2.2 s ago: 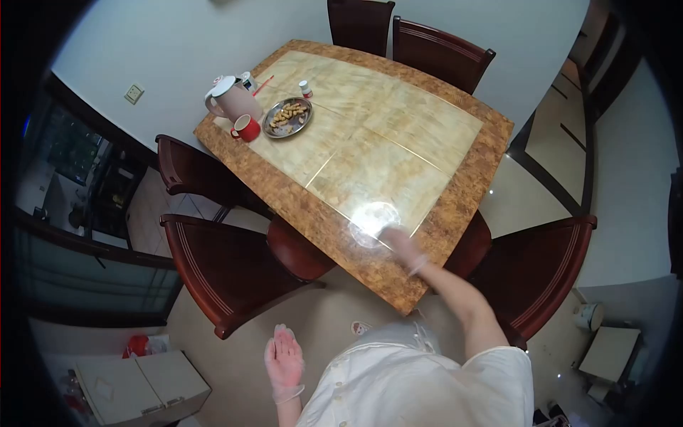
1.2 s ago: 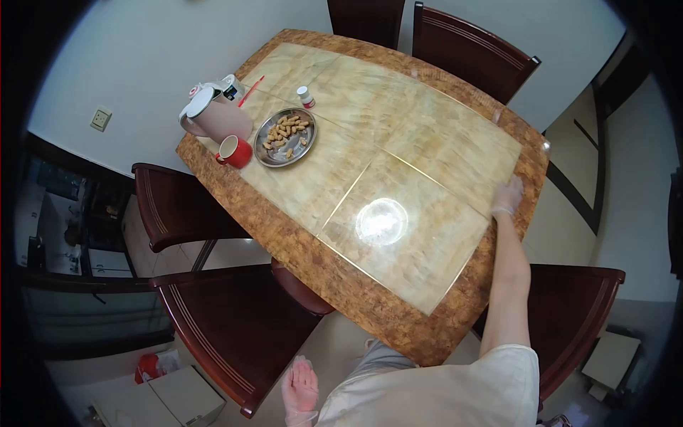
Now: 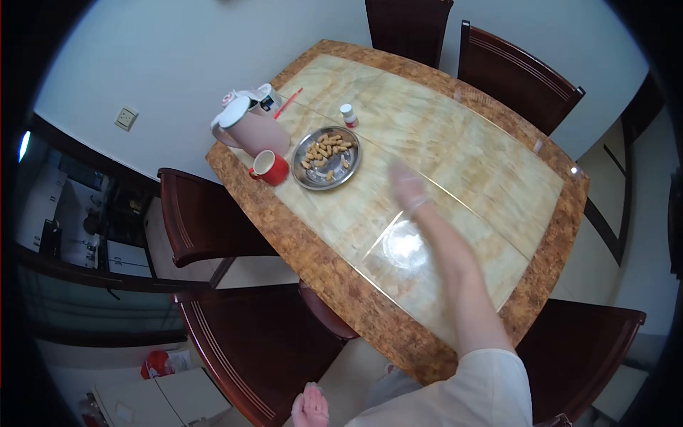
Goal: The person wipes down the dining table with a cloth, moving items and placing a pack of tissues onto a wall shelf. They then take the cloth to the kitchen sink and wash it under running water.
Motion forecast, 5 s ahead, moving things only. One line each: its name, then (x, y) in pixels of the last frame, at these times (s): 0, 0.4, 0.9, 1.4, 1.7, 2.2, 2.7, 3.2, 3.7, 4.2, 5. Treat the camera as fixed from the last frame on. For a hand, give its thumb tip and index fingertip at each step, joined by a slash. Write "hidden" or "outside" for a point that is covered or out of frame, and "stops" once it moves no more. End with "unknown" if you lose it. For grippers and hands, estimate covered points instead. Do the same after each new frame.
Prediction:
small grey cloth: (396, 170) (353, 254) (313, 240) (351, 366) (466, 374) (427, 413) (423, 377) (354, 328) (412, 334) (423, 405) (365, 373)
left hand: (300, 397)/(306, 386) (293, 396)/(303, 385) (288, 413)/(296, 402) outside/(289, 417) outside outside outside outside outside outside outside
right hand: (394, 171)/(395, 164) (362, 248)/(352, 247) (322, 252)/(317, 235) (371, 362)/(358, 361) (475, 350)/(471, 342) (435, 394)/(431, 388) (417, 364)/(426, 349) (351, 325)/(348, 310) (416, 313)/(412, 301) (425, 393)/(424, 383) (368, 360)/(362, 343)

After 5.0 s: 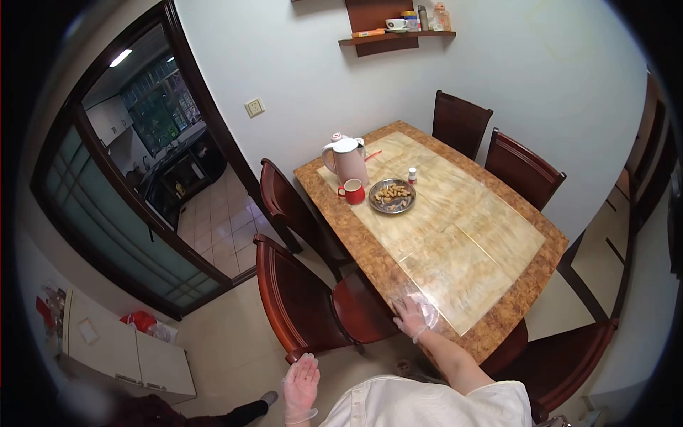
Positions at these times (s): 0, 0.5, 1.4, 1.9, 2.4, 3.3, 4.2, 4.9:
small grey cloth: (402, 306) (406, 315) (408, 310) (406, 313) (443, 326) (450, 328) stops
left hand: (292, 365)/(304, 356) (278, 371)/(286, 362) (290, 359)/(300, 350) (294, 368)/(304, 360) (296, 369)/(307, 360) (291, 361)/(303, 352) (279, 362)/(287, 350) (279, 359)/(290, 349)
right hand: (396, 319)/(397, 301) (542, 234)/(550, 241) (406, 340)/(404, 314) (404, 331)/(400, 314) (441, 339)/(443, 329) (445, 334)/(451, 326) stops

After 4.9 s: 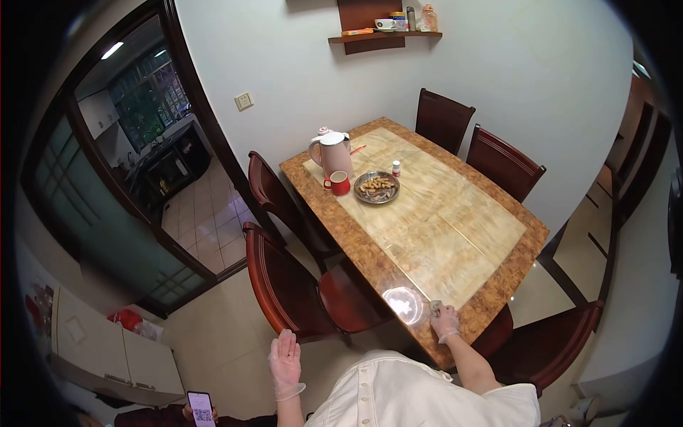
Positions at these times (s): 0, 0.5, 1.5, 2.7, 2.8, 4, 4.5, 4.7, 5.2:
small grey cloth: (437, 309) (426, 313) (430, 311) (436, 307) (434, 307) (420, 320) (413, 310) (406, 358) hidden
left hand: (273, 341)/(283, 331) (275, 342)/(284, 331) (275, 340)/(283, 331) (278, 339)/(285, 330) (279, 339)/(286, 330) (368, 384)/(381, 356) (350, 353)/(379, 341) (345, 359)/(364, 332) (291, 385)/(306, 355)
right hand: (432, 317)/(437, 310) (434, 315)/(437, 308) (434, 317)/(437, 309) (434, 316)/(438, 310) (434, 315)/(438, 309) (430, 318)/(431, 311) (420, 314)/(420, 298) (369, 302)/(357, 282) (324, 295)/(311, 277)

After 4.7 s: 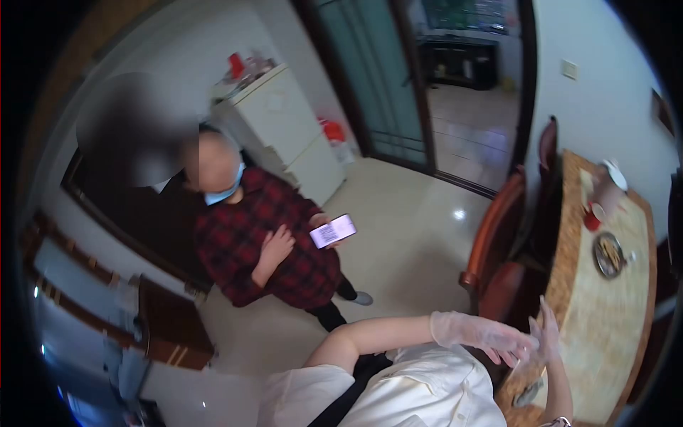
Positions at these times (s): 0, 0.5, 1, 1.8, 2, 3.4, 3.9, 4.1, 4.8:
black pouch with strap: (371, 368) (371, 368) (371, 368) (371, 368) (371, 368) (371, 368) (371, 368) (366, 363) (354, 346)
left hand: (515, 348)/(530, 344) (454, 316)/(481, 309) (457, 304)/(477, 305) (444, 303)/(466, 300) (437, 320)/(458, 307) (464, 308)/(473, 299) (328, 361)/(352, 357) (346, 358)/(362, 359) (284, 317)/(292, 329)
right hand: (534, 326)/(546, 304) (531, 287)/(537, 265) (532, 352)/(548, 338) (523, 385)/(541, 371) stops

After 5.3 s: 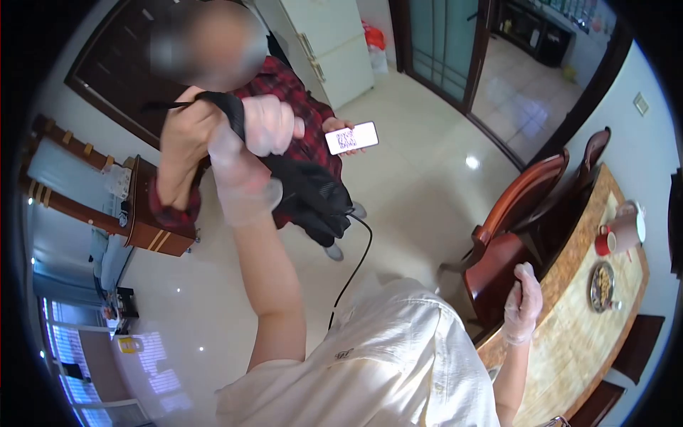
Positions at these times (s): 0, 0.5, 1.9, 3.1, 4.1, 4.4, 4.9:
black pouch with strap: (318, 201) (322, 222) (222, 243) (251, 274) (253, 305) (321, 275) (468, 202)
left hand: (228, 127)/(250, 157) (182, 181)/(191, 152) (185, 239)/(167, 229) (297, 282)/(298, 281) (274, 347)/(276, 342) (286, 279)/(292, 273) (459, 226)/(465, 216)
right hand: (520, 285)/(523, 270) (295, 167)/(233, 146) (179, 222)/(167, 220) (447, 256)/(444, 251) (255, 272)/(233, 264) (402, 176)/(389, 165) (464, 157)/(447, 148)

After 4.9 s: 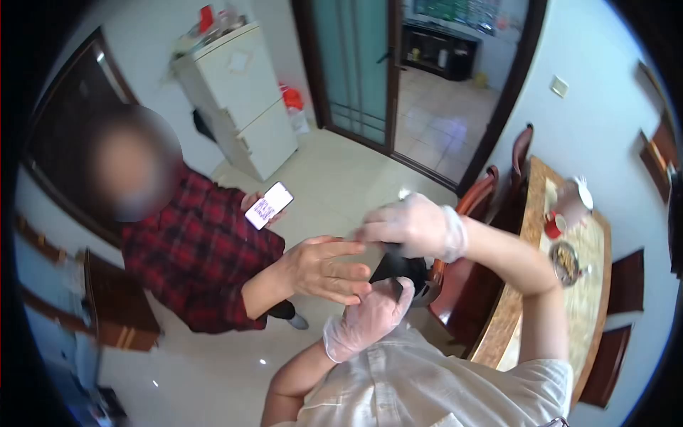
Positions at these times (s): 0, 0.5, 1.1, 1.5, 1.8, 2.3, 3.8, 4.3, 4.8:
small grey cloth: hidden (439, 349) hidden hidden hidden hidden (489, 381) (513, 363) (480, 411)
black pouch with strap: (401, 275) (348, 282) (286, 264) (284, 332) (293, 335) (290, 327) hidden hidden hidden
left hand: (400, 295)/(403, 284) (330, 262)/(321, 239) (285, 306)/(278, 288) (273, 318)/(265, 305) (296, 352)/(289, 334) (339, 225)/(331, 215) (459, 284)/(470, 263) stops
right hand: (387, 239)/(369, 238) (365, 254)/(358, 239) (298, 275)/(292, 276) (296, 304)/(286, 292) (275, 326)/(269, 313) (267, 312)/(263, 297) (479, 380)/(492, 376) (516, 365)/(519, 362) (482, 413)/(494, 409)

